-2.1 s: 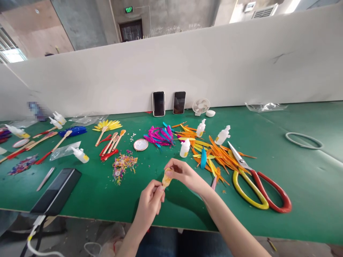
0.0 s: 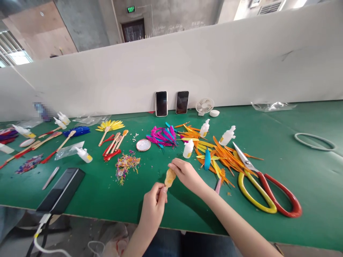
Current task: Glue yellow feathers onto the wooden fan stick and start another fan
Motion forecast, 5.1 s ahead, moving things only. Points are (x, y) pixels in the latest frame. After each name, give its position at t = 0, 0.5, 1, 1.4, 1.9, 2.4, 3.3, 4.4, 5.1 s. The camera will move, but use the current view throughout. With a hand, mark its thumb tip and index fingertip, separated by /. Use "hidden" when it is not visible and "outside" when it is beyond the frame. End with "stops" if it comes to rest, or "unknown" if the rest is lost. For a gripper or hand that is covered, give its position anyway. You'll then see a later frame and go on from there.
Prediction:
wooden fan stick with red tassel: (167, 186) (166, 186) (167, 185) (166, 184) (167, 186) (169, 188) (163, 179) (162, 179) (157, 181)
left hand: (165, 186)/(167, 193) (166, 187)/(167, 193) (165, 185)/(167, 191) (163, 185)/(166, 191) (166, 188)/(167, 194) (167, 188)/(169, 194) (165, 182)/(164, 185) (163, 181)/(162, 186) (159, 177)/(161, 182)
right hand: (170, 162)/(173, 172) (169, 166)/(173, 176) (169, 166)/(173, 173) (174, 159)/(176, 168) (167, 167)/(170, 174) (170, 165)/(172, 172) (166, 168)/(173, 177) (165, 170)/(168, 179) (167, 165)/(169, 175)

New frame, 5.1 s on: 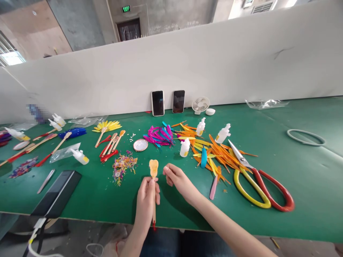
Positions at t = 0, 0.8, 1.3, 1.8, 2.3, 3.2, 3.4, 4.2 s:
wooden fan stick with red tassel: (154, 181) (161, 181) (158, 180) (161, 181) (159, 179) (166, 181) (168, 178) (167, 188)
left hand: (156, 177)/(158, 182) (162, 183)/(164, 188) (158, 179)/(161, 187) (162, 183)/(163, 188) (160, 180)/(161, 186) (164, 184)/(167, 178) (165, 182)/(169, 179) (151, 178)/(154, 182)
right hand: (164, 165)/(166, 175) (162, 173)/(166, 178) (162, 170)/(164, 175) (164, 171)/(166, 175) (160, 172)/(165, 177) (170, 163)/(172, 169) (171, 161)/(169, 166) (159, 175)/(156, 187)

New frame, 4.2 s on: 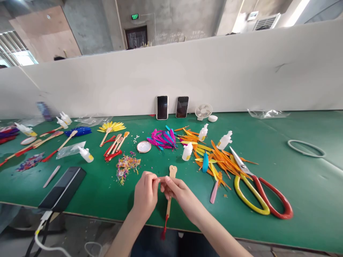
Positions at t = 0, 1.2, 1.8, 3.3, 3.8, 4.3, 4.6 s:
wooden fan stick with red tassel: (171, 188) (174, 181) (174, 182) (170, 184) (167, 186) (168, 183) (170, 181)
left hand: (155, 178)/(158, 182) (127, 164)/(125, 168) (129, 161)/(129, 164) (167, 170)/(163, 179) (162, 166)/(158, 174) (156, 165)/(157, 174) (157, 166)/(159, 173)
right hand: (164, 174)/(160, 187) (174, 182)/(174, 182) (176, 182)/(175, 183) (172, 191)/(172, 193) (171, 193)/(169, 191) (171, 192)/(163, 175) (175, 190)/(167, 172)

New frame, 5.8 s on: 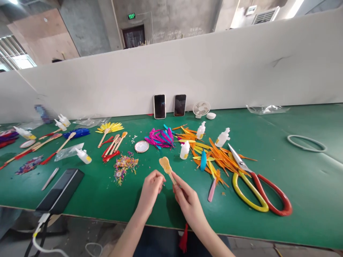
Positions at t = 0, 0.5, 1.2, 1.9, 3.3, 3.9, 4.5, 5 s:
wooden fan stick with red tassel: (173, 180) (169, 182) (173, 182) (170, 180) (164, 181) (170, 181) (170, 182) (179, 178)
left hand: (162, 177)/(163, 182) (156, 165)/(155, 171) (165, 177)/(165, 184) (165, 175)/(162, 180) (160, 175)/(158, 178) (162, 172)/(163, 176) (161, 173)/(160, 179) (162, 184)/(165, 185)
right hand: (174, 184)/(169, 171) (173, 187)/(164, 174) (173, 183)/(167, 171) (174, 189)/(165, 172) (173, 191)/(163, 175) (175, 188)/(167, 174) (175, 190)/(166, 175) (180, 182)/(175, 170)

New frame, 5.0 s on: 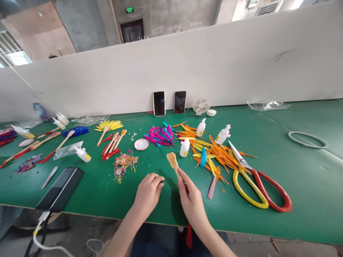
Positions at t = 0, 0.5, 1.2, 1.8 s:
left hand: (161, 182)/(165, 183) (153, 175)/(155, 181) (122, 160)/(123, 165) (124, 161)/(122, 168)

